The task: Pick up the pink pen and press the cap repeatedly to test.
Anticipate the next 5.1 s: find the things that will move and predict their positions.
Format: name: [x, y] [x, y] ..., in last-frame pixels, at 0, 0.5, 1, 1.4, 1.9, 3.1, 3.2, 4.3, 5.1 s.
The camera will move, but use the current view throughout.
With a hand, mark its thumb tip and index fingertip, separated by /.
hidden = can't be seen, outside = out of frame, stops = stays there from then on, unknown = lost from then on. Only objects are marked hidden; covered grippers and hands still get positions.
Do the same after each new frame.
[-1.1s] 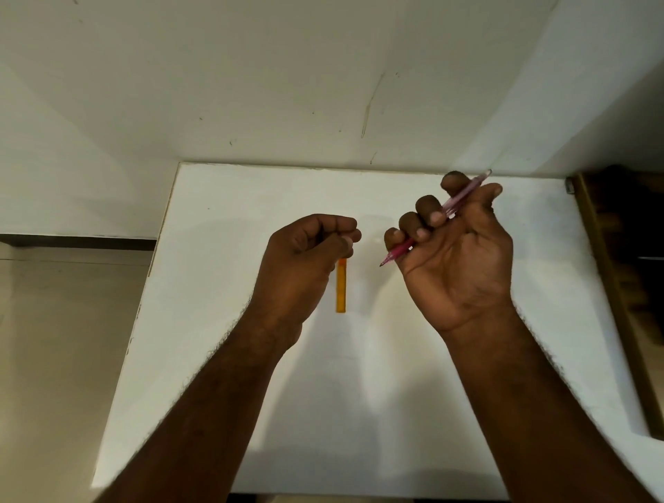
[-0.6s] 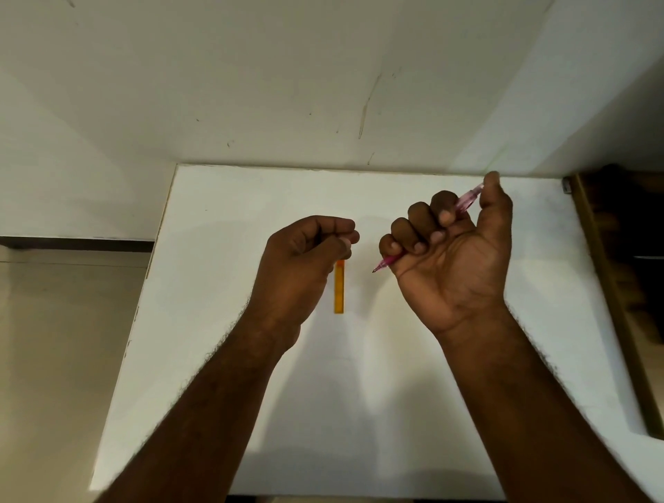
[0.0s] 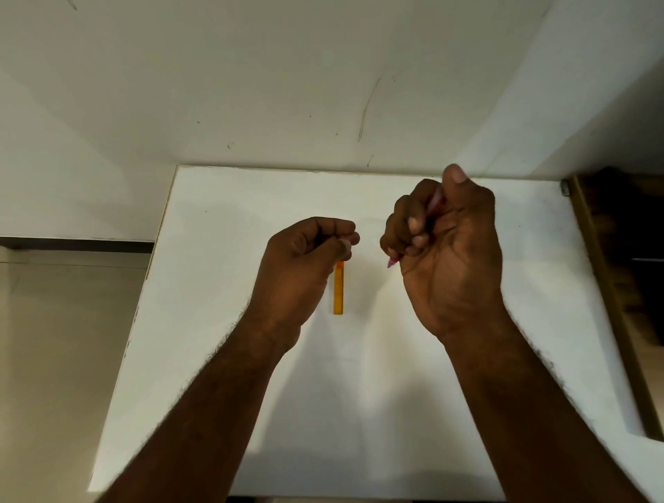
pink pen: [418, 225] [405, 230] [406, 228] [421, 223] [439, 226] [442, 231] stops
left hand: [338, 241]/[351, 225] [338, 241]/[351, 226] [336, 241]/[350, 225] [337, 240]/[351, 224] [338, 242]/[352, 226] [338, 243]/[350, 227] [338, 243]/[350, 227] [338, 244]/[350, 228] [362, 267]/[367, 233]
right hand: [443, 170]/[413, 227] [421, 188]/[396, 238] [421, 189]/[398, 236] [452, 177]/[415, 225] [491, 184]/[455, 222] [497, 197]/[468, 226] stops

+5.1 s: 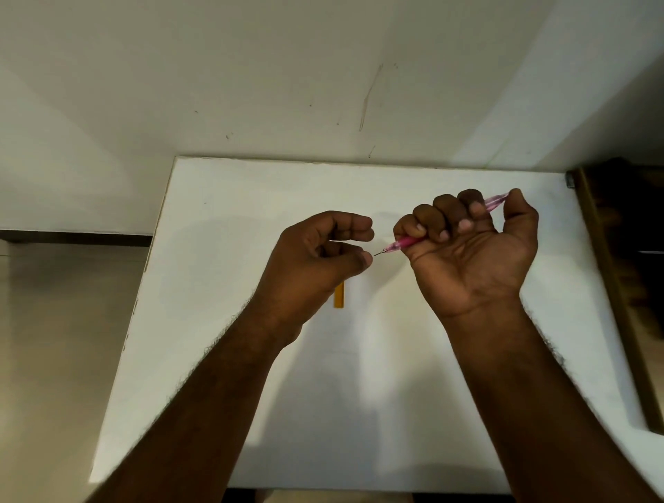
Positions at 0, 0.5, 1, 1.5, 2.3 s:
pink pen: [444, 223] [442, 225] [441, 224] [396, 245] [389, 280]
left hand: [363, 259]/[367, 225] [362, 259]/[366, 226] [365, 259]/[367, 227] [333, 259]/[338, 245] [341, 246]/[327, 225]
right hand: [501, 190]/[472, 216] [497, 193]/[474, 218] [496, 191]/[471, 217] [395, 220]/[385, 222] [390, 235]/[409, 235]

